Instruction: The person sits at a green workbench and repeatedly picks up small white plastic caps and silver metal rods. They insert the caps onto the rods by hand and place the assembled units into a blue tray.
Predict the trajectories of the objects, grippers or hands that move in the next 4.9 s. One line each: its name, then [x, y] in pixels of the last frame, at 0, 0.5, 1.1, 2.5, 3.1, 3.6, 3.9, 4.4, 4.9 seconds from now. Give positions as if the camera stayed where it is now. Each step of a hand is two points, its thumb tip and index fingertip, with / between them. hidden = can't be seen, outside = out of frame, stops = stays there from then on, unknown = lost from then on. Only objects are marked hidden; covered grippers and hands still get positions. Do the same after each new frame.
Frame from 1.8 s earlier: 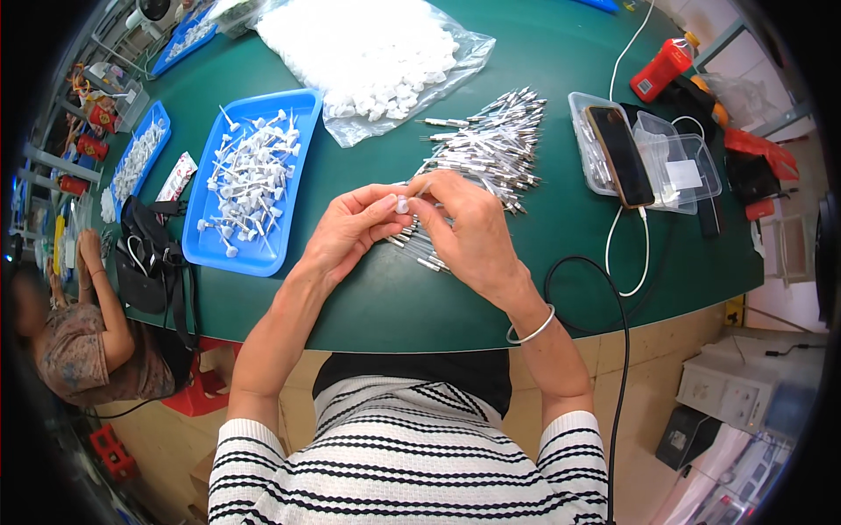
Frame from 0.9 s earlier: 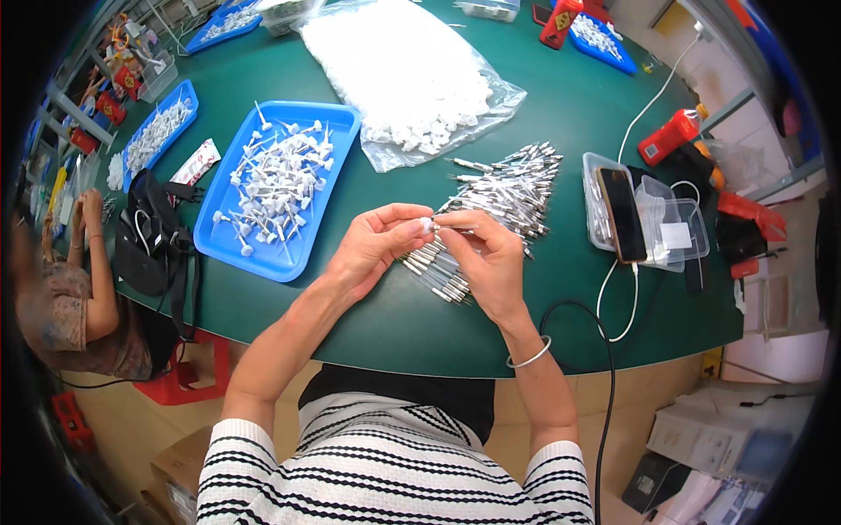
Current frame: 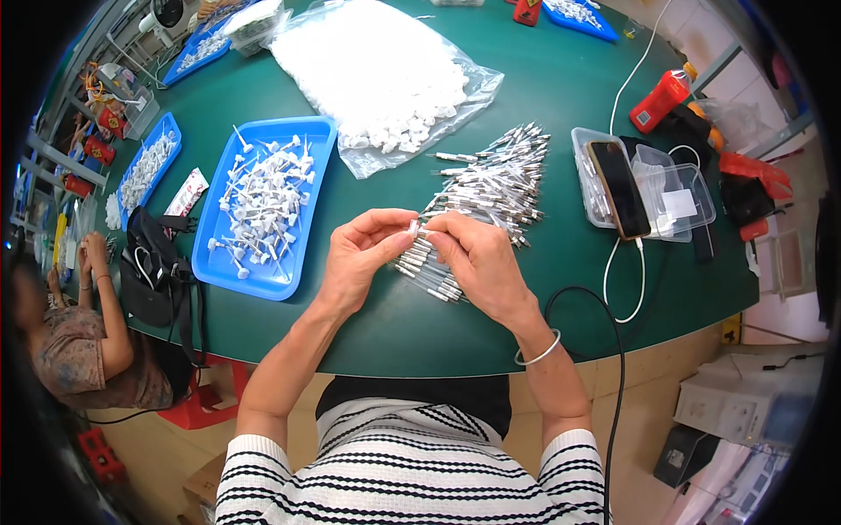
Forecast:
left hand: [408, 238]/[410, 214] [408, 238]/[410, 220] [415, 251]/[410, 227] [402, 236]/[405, 239] [406, 244]/[404, 240] [393, 251]/[402, 239] [396, 246]/[395, 240] [403, 242]/[394, 241] [405, 240]/[405, 242]

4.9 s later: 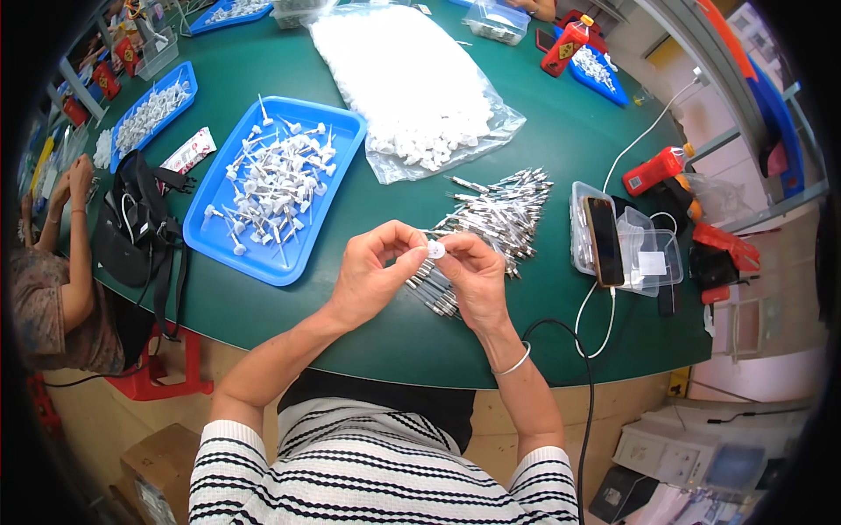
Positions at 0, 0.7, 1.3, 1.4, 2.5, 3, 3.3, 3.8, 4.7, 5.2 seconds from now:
thin silver and white rod: hidden hidden hidden hidden [433, 232] [481, 238] stops
left hand: [424, 252]/[422, 253] [424, 247]/[418, 241] [417, 231]/[418, 249] [426, 241]/[425, 260] [407, 231]/[410, 224] [445, 242]/[448, 226] [449, 243]/[446, 232] [446, 236]/[444, 233] [452, 234]/[450, 232] [445, 227]/[444, 229]
right hand: [437, 259]/[438, 247] [434, 260]/[437, 248] [437, 257]/[440, 244] [435, 259]/[437, 247] [494, 225]/[495, 206] [466, 240]/[463, 224] [473, 239]/[471, 224] [465, 242]/[465, 226] [479, 239]/[476, 225] [473, 239]/[470, 225]

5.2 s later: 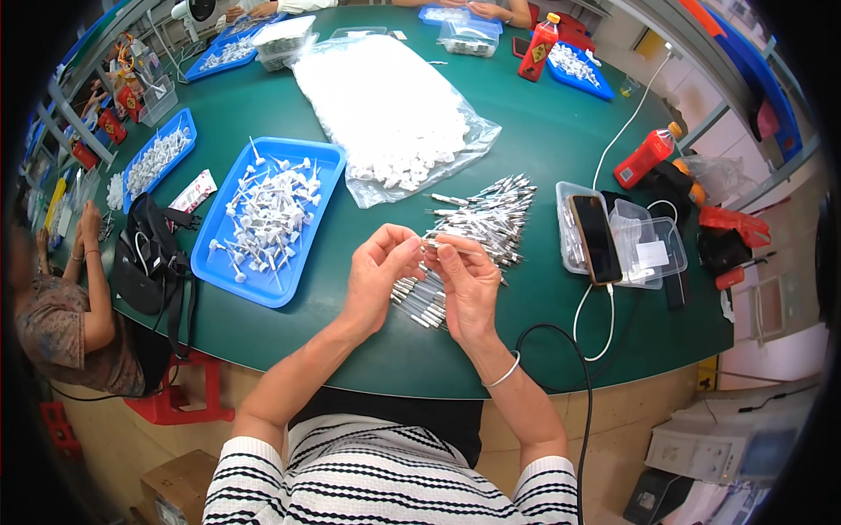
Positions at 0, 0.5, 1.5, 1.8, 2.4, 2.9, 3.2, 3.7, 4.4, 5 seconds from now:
thin silver and white rod: [445, 247] [442, 255] [470, 235] [455, 243] [450, 245] [450, 244] [529, 229] [480, 236] [463, 242] [456, 245]
small white plastic cap: hidden hidden [411, 208] [410, 251] [417, 254] [417, 260] [284, 165] [419, 244] [424, 252] [422, 252]
left hand: [415, 241]/[417, 244] [408, 246]/[405, 249] [408, 209]/[406, 212] [400, 241]/[411, 242] [411, 252]/[422, 243] [413, 261]/[420, 256] [279, 177]/[262, 137] [407, 241]/[419, 227] [413, 248]/[428, 240] [412, 247]/[428, 241]
right hand: [445, 250]/[442, 237] [430, 258]/[430, 247] [463, 235]/[457, 224] [445, 247]/[443, 238] [443, 247]/[437, 241] [439, 247]/[432, 237] [516, 229]/[510, 218] [471, 238]/[466, 233] [444, 245]/[446, 242] [438, 249]/[441, 244]

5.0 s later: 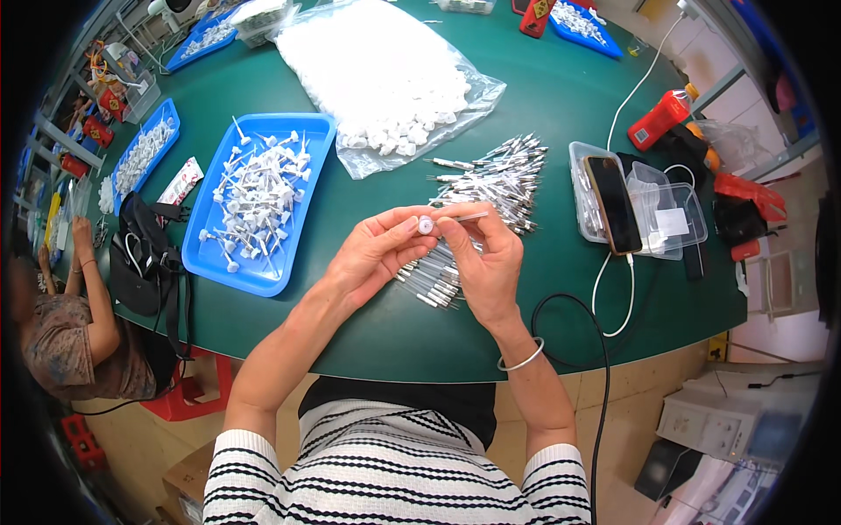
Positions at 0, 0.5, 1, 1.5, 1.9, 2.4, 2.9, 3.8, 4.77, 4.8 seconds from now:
thin silver and white rod: [463, 217] [459, 218] [455, 220] [454, 221] [452, 223] [450, 223] [450, 220] [448, 222] stops

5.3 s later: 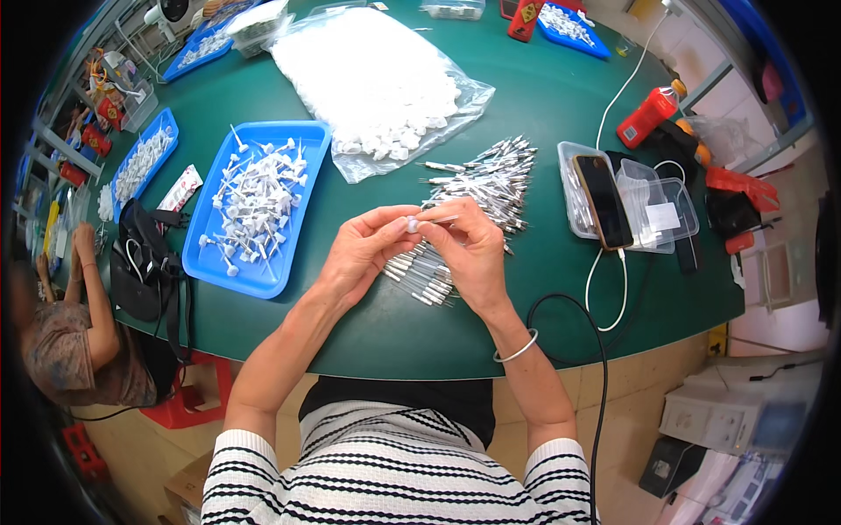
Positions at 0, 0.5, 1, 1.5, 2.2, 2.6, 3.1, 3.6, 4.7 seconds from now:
small white plastic cap: [413, 224] [412, 222] [408, 220] [404, 220] [406, 222] [414, 228] [415, 240] [408, 244] [410, 228]
left hand: [403, 220]/[415, 209] [406, 225]/[410, 205] [400, 226]/[406, 212] [396, 225]/[404, 212] [400, 230]/[403, 212] [407, 241]/[407, 215] [408, 251]/[415, 230] [395, 237]/[409, 236] [395, 229]/[397, 229]
right hand: [426, 226]/[424, 218] [429, 229]/[426, 223] [424, 231]/[422, 220] [423, 231]/[419, 218] [421, 232]/[418, 220] [430, 234]/[420, 236] [427, 243]/[417, 252] [418, 244]/[407, 247] [419, 237]/[416, 229]

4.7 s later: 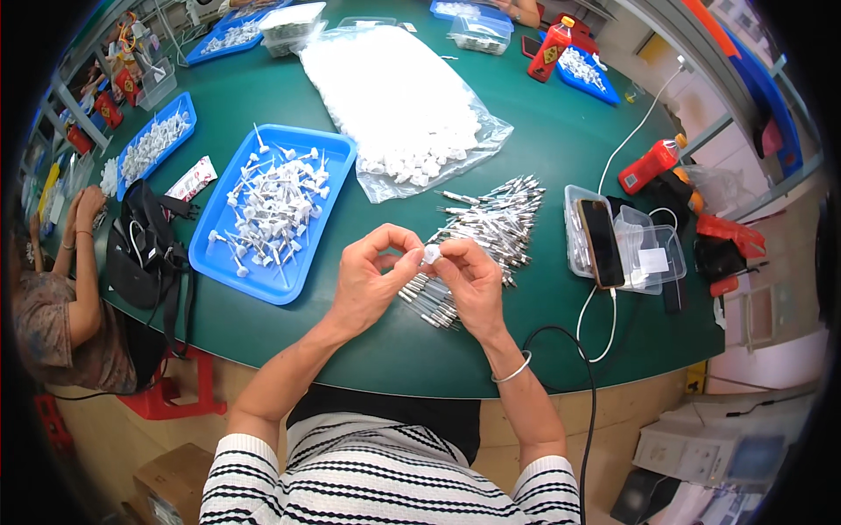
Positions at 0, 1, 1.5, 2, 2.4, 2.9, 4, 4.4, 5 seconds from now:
thin silver and white rod: hidden hidden hidden hidden hidden hidden [445, 248] [442, 237] [509, 231]
left hand: [417, 253]/[418, 253] [410, 258]/[411, 258] [416, 254]/[421, 257] [417, 251]/[421, 258] [416, 249]/[419, 259] [411, 238]/[416, 255] [429, 248]/[429, 241] [414, 240]/[414, 232] [429, 195]/[428, 188]
right hand: [438, 263]/[435, 255] [433, 268]/[438, 259] [437, 269]/[440, 257] [437, 270]/[439, 258] [438, 268]/[442, 256] [439, 269]/[443, 258] [495, 232]/[493, 222] [481, 243]/[480, 233] [493, 234]/[489, 230]

